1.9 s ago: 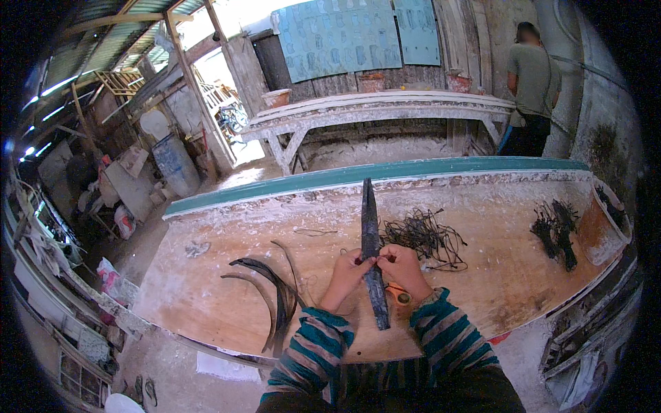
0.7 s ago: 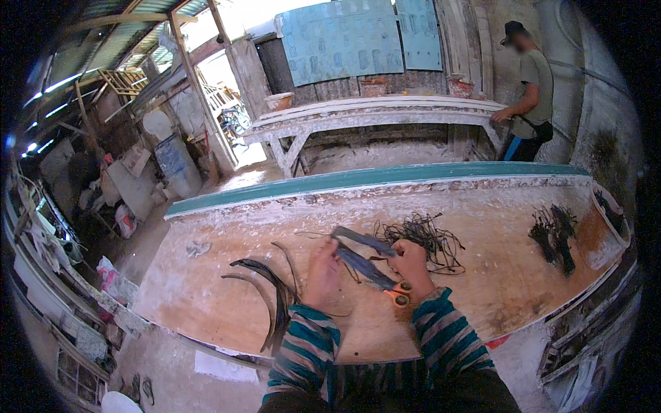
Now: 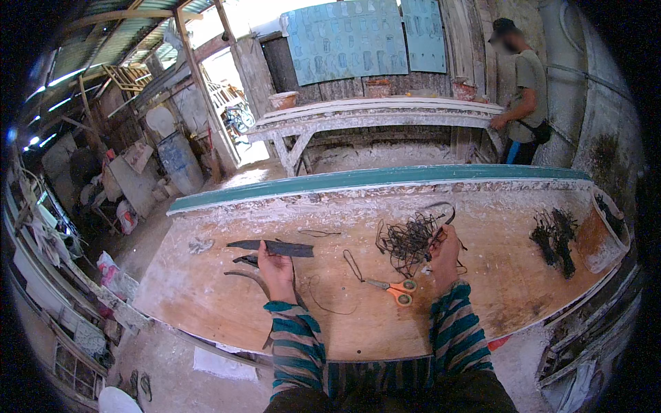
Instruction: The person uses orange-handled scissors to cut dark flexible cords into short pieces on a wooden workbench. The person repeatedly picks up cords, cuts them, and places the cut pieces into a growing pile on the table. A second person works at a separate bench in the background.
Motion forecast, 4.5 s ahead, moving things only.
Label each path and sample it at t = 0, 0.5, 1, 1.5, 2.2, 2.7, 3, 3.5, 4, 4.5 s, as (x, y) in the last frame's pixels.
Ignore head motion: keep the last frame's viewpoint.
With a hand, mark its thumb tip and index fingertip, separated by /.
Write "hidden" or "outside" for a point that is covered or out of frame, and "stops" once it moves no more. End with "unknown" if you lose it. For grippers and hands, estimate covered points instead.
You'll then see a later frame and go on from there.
wide black tapered strip: (271, 248) (352, 254) (367, 257) (317, 245) (259, 250) (311, 248) (355, 252) (368, 261) (373, 260) (375, 261)
thin curved black strip: (443, 226) (396, 255) (381, 264) (384, 263) (452, 227) (399, 243) (381, 265) (389, 280) stops
left hand: (261, 241)/(266, 239) (352, 246)/(360, 241) (370, 257)/(374, 257) (309, 236)/(312, 235) (247, 249)/(251, 247) (305, 237)/(315, 235) (359, 252)/(359, 254) (374, 263)/(371, 257) (374, 263)/(372, 262) (377, 262)/(379, 259)
right hand: (445, 225)/(442, 230) (397, 241)/(398, 247) (377, 262)/(382, 266) (381, 257)/(386, 262) (455, 221)/(456, 227) (400, 243)/(400, 249) (381, 263)/(385, 267) (379, 260)/(376, 265) (380, 263)/(381, 265) (381, 263)/(383, 264)

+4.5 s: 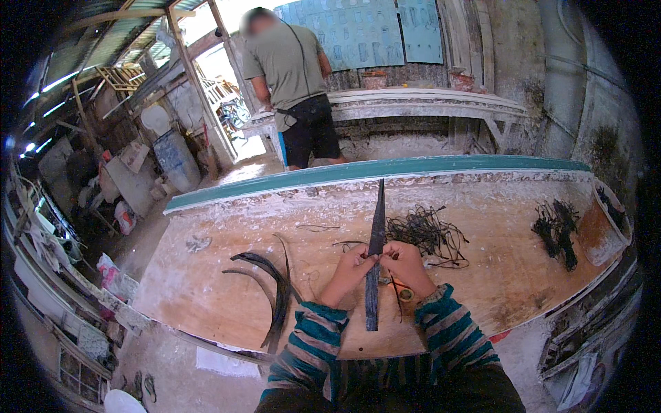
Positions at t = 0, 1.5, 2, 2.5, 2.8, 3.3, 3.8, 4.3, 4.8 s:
wide black tapered strip: (375, 256) (290, 237) (287, 239) (353, 245) (365, 252) (372, 254) stops
narrow straight black strip: hidden (392, 240) (417, 234) (379, 260) (380, 280) stops
left hand: (377, 257)/(379, 254) (271, 232)/(276, 229) (278, 231)/(282, 232) (351, 244)/(351, 242) (365, 252)/(366, 247) (371, 255)/(371, 252) (375, 257)/(375, 256) stops
right hand: (381, 257)/(383, 258) (413, 230)/(415, 239) (418, 227)/(419, 235) (384, 259)/(386, 253) (376, 255)/(376, 249) (376, 256)/(378, 257) (376, 260)/(384, 259) (377, 260)/(385, 259) (381, 257)/(386, 255)

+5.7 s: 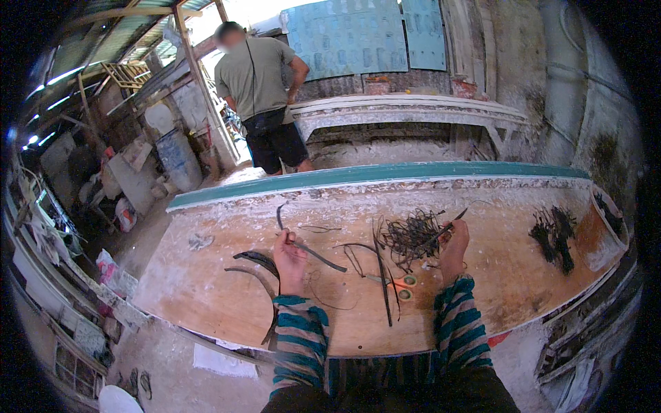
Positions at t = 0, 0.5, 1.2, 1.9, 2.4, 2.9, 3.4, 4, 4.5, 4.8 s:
wide black tapered strip: (299, 246) (347, 253) hidden hidden hidden hidden (353, 238) stops
narrow flexible black strip: (444, 230) (415, 238) (352, 386) (316, 398) (313, 404) (349, 383) (389, 285) (382, 245) (382, 253) (382, 253)
left hand: (283, 231)/(287, 232) (340, 243)/(335, 252) (331, 399)/(337, 388) outside outside (300, 402)/(308, 395) (352, 311)/(352, 311) (380, 249)/(386, 247) (380, 253)/(386, 252) (380, 254)/(379, 253)
right hand: (454, 220)/(451, 222) (417, 231)/(420, 232) (371, 384)/(373, 376) (368, 376)/(369, 366) (373, 390)/(369, 383) (411, 362)/(406, 359) (463, 276)/(456, 268) (389, 246)/(386, 244) (388, 251)/(386, 252) (387, 251)/(385, 253)

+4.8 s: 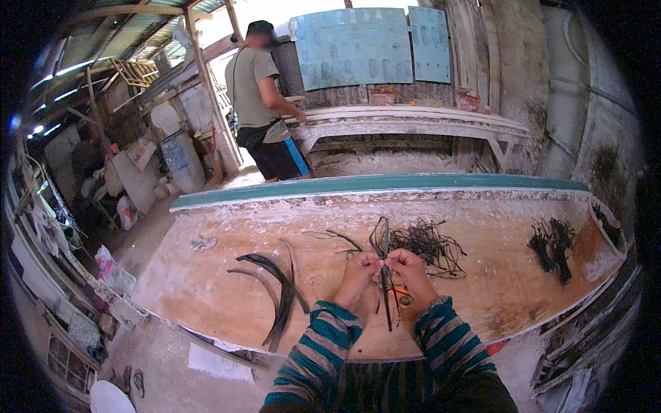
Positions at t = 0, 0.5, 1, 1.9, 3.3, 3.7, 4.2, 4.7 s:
narrow flexible black strip: (383, 259) (384, 259) (386, 257) (399, 258) (379, 257) stops
left hand: (382, 261)/(381, 260) (383, 263)/(383, 261) (387, 270)/(388, 266) (390, 277)/(393, 270) (378, 256)/(381, 259) (381, 256)/(382, 262) (380, 257)/(379, 259) (380, 261)/(375, 261)
right hand: (389, 258)/(387, 260) (389, 258)/(388, 261) (389, 256)/(393, 253) (409, 241)/(410, 231) (390, 258)/(393, 258) (389, 259)/(386, 256) (384, 263)/(382, 261) (385, 261)/(382, 263)

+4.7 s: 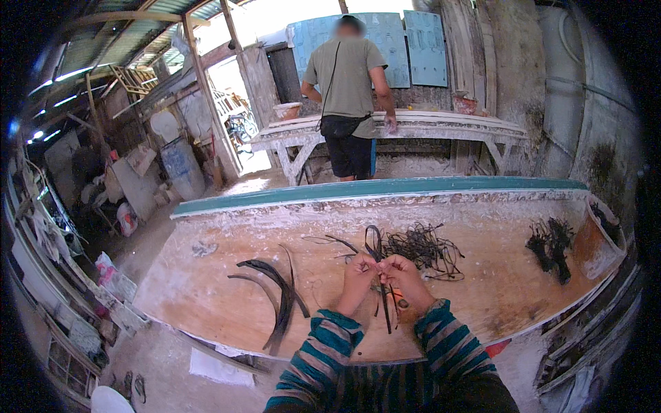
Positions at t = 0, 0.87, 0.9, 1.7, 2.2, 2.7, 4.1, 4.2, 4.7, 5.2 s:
left hand: (379, 265)/(374, 265) (383, 268)/(377, 267) (383, 268)/(377, 267) (378, 263)/(378, 263) (377, 264)/(375, 257) (380, 266)/(379, 259) (382, 262)/(378, 250) (383, 265)/(380, 249) (383, 269)/(381, 249) (385, 264)/(383, 260)

